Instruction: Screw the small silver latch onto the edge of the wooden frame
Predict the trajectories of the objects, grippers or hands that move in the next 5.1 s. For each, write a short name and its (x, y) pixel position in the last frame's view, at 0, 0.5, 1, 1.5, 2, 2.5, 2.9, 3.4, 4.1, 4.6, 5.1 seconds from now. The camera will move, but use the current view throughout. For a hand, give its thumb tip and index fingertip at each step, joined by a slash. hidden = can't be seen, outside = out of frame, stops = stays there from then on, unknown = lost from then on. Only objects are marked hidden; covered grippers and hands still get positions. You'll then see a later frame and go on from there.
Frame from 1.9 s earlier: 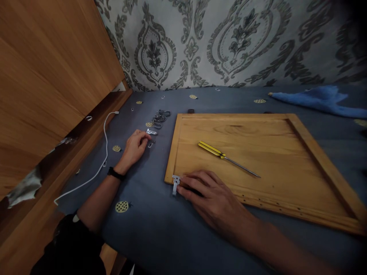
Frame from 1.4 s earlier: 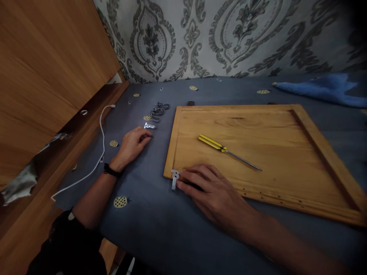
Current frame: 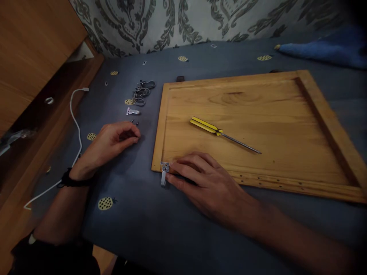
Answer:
tiny metal screw: (139, 138) (143, 142) (143, 142) (142, 141) (141, 141) (141, 141) (142, 141) (152, 146) (167, 162) stops
left hand: (139, 139)/(139, 139) (143, 141)/(143, 142) (165, 191)/(172, 163) (169, 189)/(174, 166) (137, 133)/(139, 132) (138, 136)/(138, 138) (141, 141)/(141, 143) (149, 145)/(146, 149) (167, 161)/(163, 165) (169, 163)/(163, 167) (169, 163)/(164, 166)

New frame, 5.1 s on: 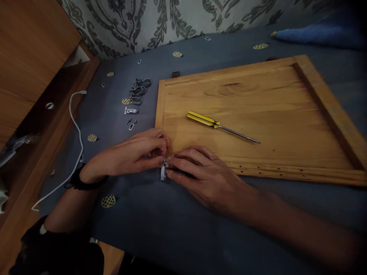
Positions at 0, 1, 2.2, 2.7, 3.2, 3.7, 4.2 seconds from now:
left hand: (167, 158)/(163, 162) (161, 182)/(168, 154) (168, 184)/(169, 160) (167, 184)/(169, 161) (165, 184)/(169, 160) (163, 145)/(165, 136) (193, 120)/(196, 119)
right hand: (175, 176)/(167, 173) (176, 176)/(167, 174) (176, 175)/(166, 171) (177, 173)/(165, 167) stops

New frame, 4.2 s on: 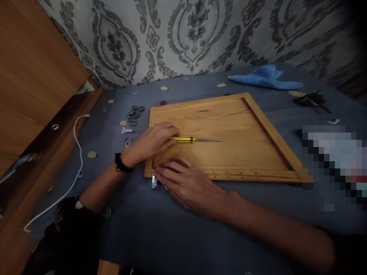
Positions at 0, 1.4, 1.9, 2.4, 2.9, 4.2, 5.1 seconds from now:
yellow and black screwdriver: (192, 140) (138, 152) (140, 154) (140, 154) (140, 155) (136, 157) (136, 157)
left hand: (176, 138)/(178, 137) (136, 129)/(137, 123) (138, 132)/(142, 125) (136, 132)/(141, 125) (138, 132)/(143, 125) (134, 145)/(131, 130) (132, 147)/(129, 129)

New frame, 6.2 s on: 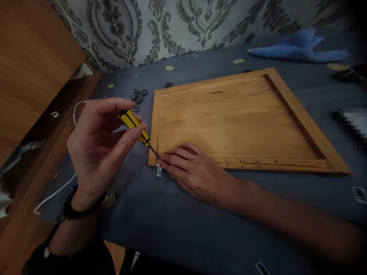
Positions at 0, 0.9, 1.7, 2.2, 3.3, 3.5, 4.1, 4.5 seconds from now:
left hand: (145, 129)/(137, 101) (149, 137)/(135, 101) (150, 133)/(136, 97) (148, 135)/(137, 98) (163, 148)/(142, 101) (163, 150)/(142, 101) (166, 160)/(147, 109) (161, 147)/(144, 97)

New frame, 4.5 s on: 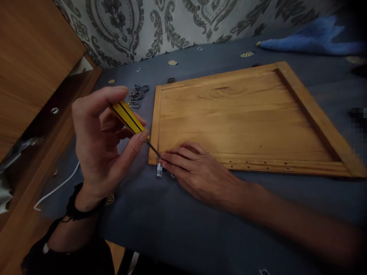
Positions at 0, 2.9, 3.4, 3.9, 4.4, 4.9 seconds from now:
tiny metal screw: (161, 157) hidden (159, 159) (156, 158) (147, 156) (150, 157)

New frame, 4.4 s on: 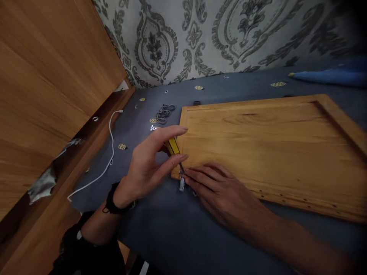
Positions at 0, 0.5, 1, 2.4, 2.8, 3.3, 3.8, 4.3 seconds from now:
yellow and black screwdriver: (177, 155) (179, 157) (180, 157) (182, 154) (180, 155) (183, 157) (187, 160) (185, 157)
tiny metal screw: (183, 172) (187, 173) (188, 175) (189, 172) (189, 173) (190, 174) (193, 176) (194, 175)

